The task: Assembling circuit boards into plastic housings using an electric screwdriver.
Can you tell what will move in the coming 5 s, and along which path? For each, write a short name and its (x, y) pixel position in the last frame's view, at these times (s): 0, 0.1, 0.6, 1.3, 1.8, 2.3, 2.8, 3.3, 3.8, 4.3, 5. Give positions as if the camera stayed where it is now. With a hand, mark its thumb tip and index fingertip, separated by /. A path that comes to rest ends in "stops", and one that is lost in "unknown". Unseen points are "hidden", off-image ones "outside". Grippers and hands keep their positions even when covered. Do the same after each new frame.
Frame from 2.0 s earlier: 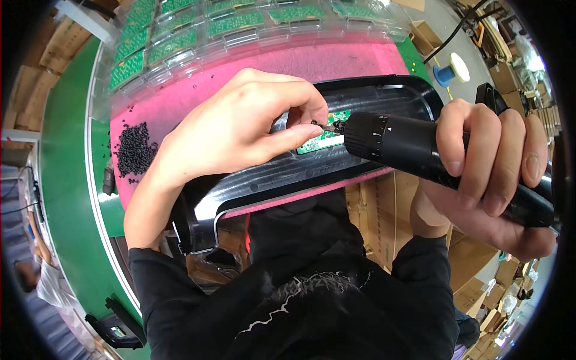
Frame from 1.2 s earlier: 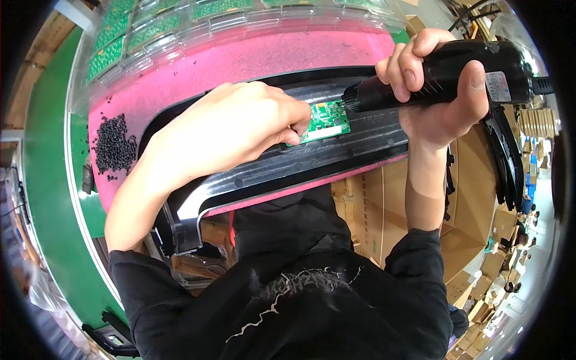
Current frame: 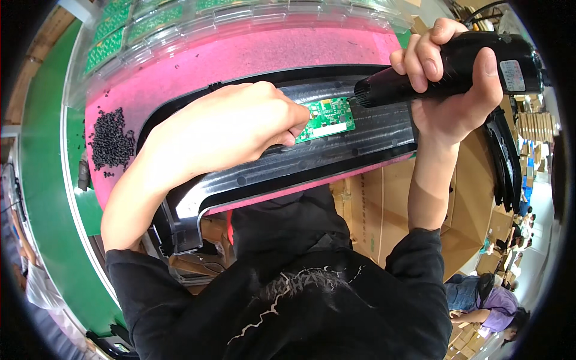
black electric screwdriver: (443, 70) (442, 69) (431, 57) (434, 70) (437, 78) (441, 119) (428, 108) (401, 69) (393, 79) (426, 113) (417, 111)
left hand: (282, 139)/(284, 126) (283, 138)/(286, 126) (283, 139)/(287, 125) (278, 142)/(282, 129) (277, 140)/(284, 126) (317, 122)/(312, 108) (311, 101)/(316, 85) (287, 48)/(269, 47) (284, 75)/(277, 63) (311, 123)/(302, 110) (297, 103)/(285, 96)
right hand: (496, 62)/(435, 32) (493, 60)/(434, 31) (474, 43)/(420, 24) (489, 72)/(425, 44) (518, 96)/(453, 46) (551, 196)/(536, 123) (551, 193)/(536, 108) (507, 101)/(401, 34) (514, 115)/(418, 39) unknown

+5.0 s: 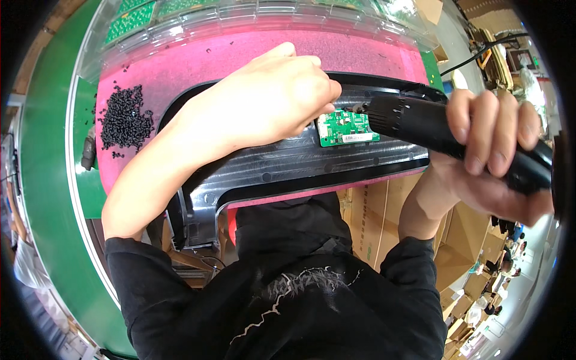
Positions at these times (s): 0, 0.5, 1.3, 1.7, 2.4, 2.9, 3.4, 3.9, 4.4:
black electric screwdriver: (450, 133) (437, 97) (441, 126) (441, 136) (435, 135) (430, 137) (436, 148) (455, 152) (474, 130)
left hand: (334, 107)/(322, 99) (323, 61)/(308, 59) (329, 109)/(327, 92) (333, 118)/(331, 103) (342, 92)/(325, 81) (327, 103)/(327, 88) (322, 116)/(322, 101) (340, 125)/(345, 108) (300, 121)/(314, 100)
right hand: (535, 233)/(526, 142) (511, 124)/(430, 63) (535, 233)/(524, 134) (528, 248)/(519, 144) (507, 209)/(436, 109) (491, 241)/(433, 120) (498, 254)/(449, 126) (524, 258)/(530, 167) (524, 161)/(476, 104)

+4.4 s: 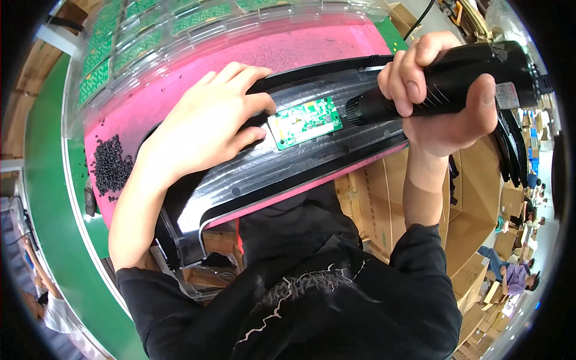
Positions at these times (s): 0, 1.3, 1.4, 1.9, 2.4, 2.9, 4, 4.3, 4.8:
black electric screwdriver: (436, 85) (368, 12) (337, 27) stops
black plastic housing with green circuit board: (288, 148) (288, 148) (287, 138) (292, 129) hidden (62, 275) (62, 297) stops
black plastic housing: (515, 144) (515, 144) (515, 144) (514, 133) (504, 118) (495, 116) (321, 146) (284, 137) (279, 147)
left hand: (256, 131)/(264, 107) (259, 123)/(259, 107) (254, 111)/(255, 95) (168, 132)/(162, 119) (64, 286)/(54, 279) (70, 287)/(72, 278) (216, 117)/(210, 98) (183, 119)/(184, 106) (206, 119)/(204, 104)
right hand: (505, 102)/(422, 53) outside (413, 9)/(394, 5) (492, 96)/(506, 93) (485, 119)/(492, 108) (491, 116)/(494, 106) (302, 131)/(291, 120) outside outside

